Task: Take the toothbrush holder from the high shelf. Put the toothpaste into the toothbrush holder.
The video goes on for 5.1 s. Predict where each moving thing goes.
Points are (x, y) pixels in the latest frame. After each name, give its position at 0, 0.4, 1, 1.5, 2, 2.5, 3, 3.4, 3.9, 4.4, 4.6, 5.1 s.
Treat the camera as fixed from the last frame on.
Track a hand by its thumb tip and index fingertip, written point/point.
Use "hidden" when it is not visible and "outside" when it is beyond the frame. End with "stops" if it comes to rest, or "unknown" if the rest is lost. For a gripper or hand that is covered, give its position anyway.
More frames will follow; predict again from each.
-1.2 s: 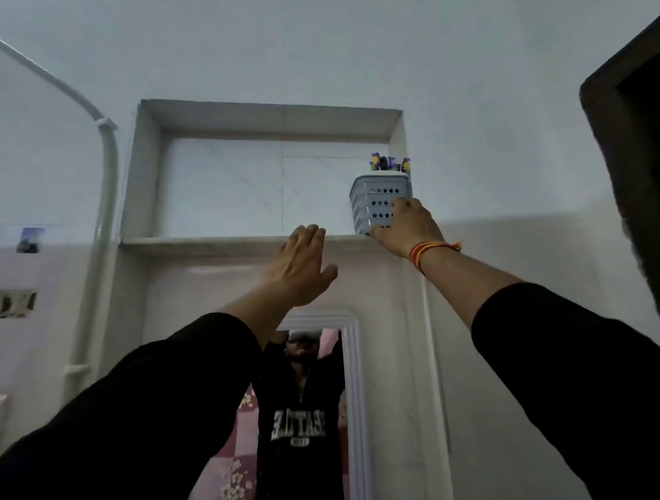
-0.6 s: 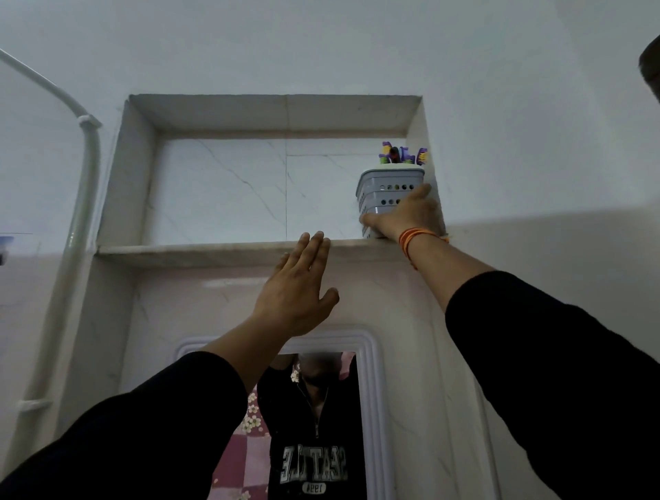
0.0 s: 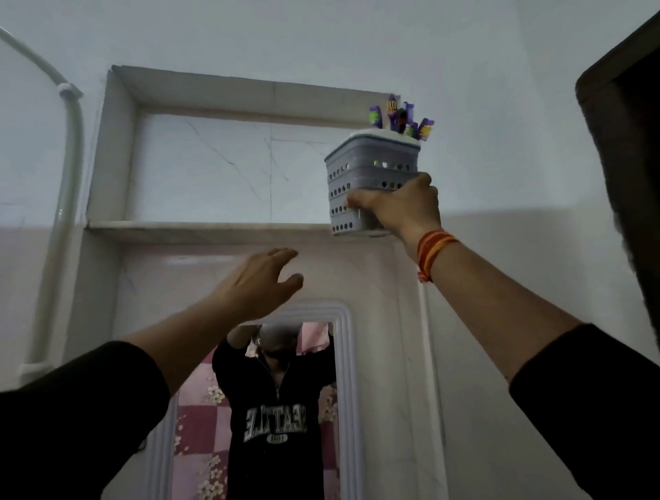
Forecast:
gray perforated toothbrush holder: (371, 183) (358, 404) outside outside outside outside outside outside outside outside outside outside
left hand: (303, 274)/(297, 246) (279, 455)/(283, 441) outside outside outside outside outside outside outside outside outside outside
right hand: (347, 196)/(402, 180) (330, 434)/(394, 378) outside outside outside outside outside outside outside outside outside outside

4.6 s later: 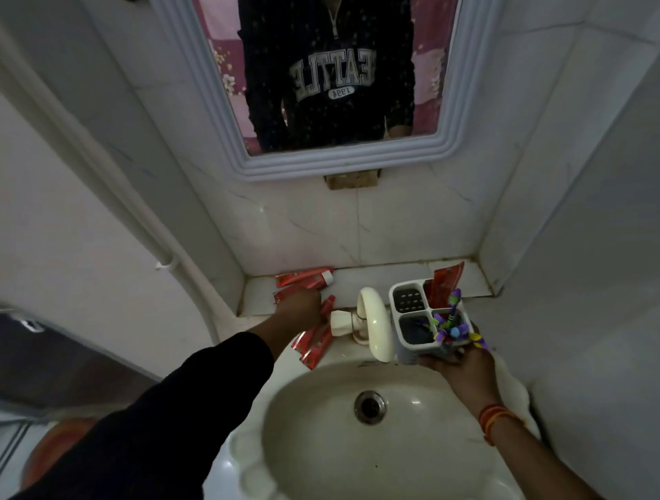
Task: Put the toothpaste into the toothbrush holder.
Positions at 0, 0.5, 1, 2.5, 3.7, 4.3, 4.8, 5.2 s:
small red toothpaste tube: (311, 327) (407, 310) (415, 329) hidden hidden hidden hidden hidden
red toothpaste tube with white cap: (308, 285) hidden hidden hidden (351, 262) (406, 299) stops
small red toothpaste tube: (300, 275) (300, 275) (300, 275) (300, 275) hidden hidden (318, 283) (362, 265)
left hand: (329, 303)/(314, 318) (410, 301)/(415, 284) (361, 263)/(355, 271) (406, 280)/(395, 278) (364, 272)/(355, 256) (406, 264)/(405, 267) (310, 283)/(317, 275) (374, 276)/(359, 256)

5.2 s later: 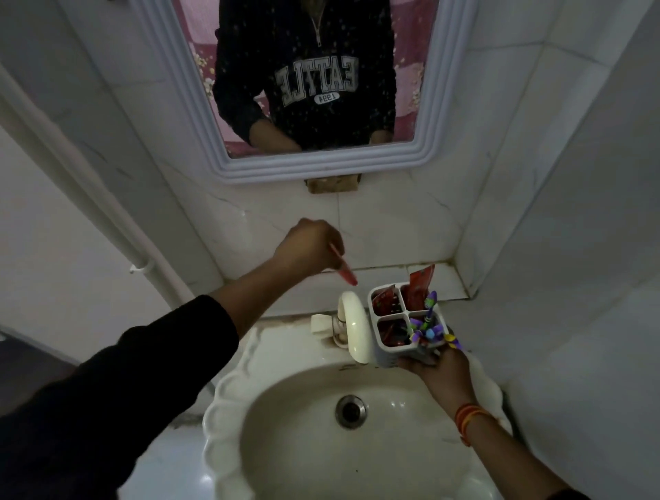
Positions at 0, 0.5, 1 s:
gray perforated toothbrush holder: (407, 323) (405, 325) (419, 304)
small red toothpaste tube: (342, 267) (391, 300) (403, 278)
left hand: (354, 278)/(340, 259) (403, 281)/(386, 285) (409, 243)/(386, 274)
right hand: (399, 367)/(416, 333) (398, 370)/(415, 324) (420, 336)/(436, 302)

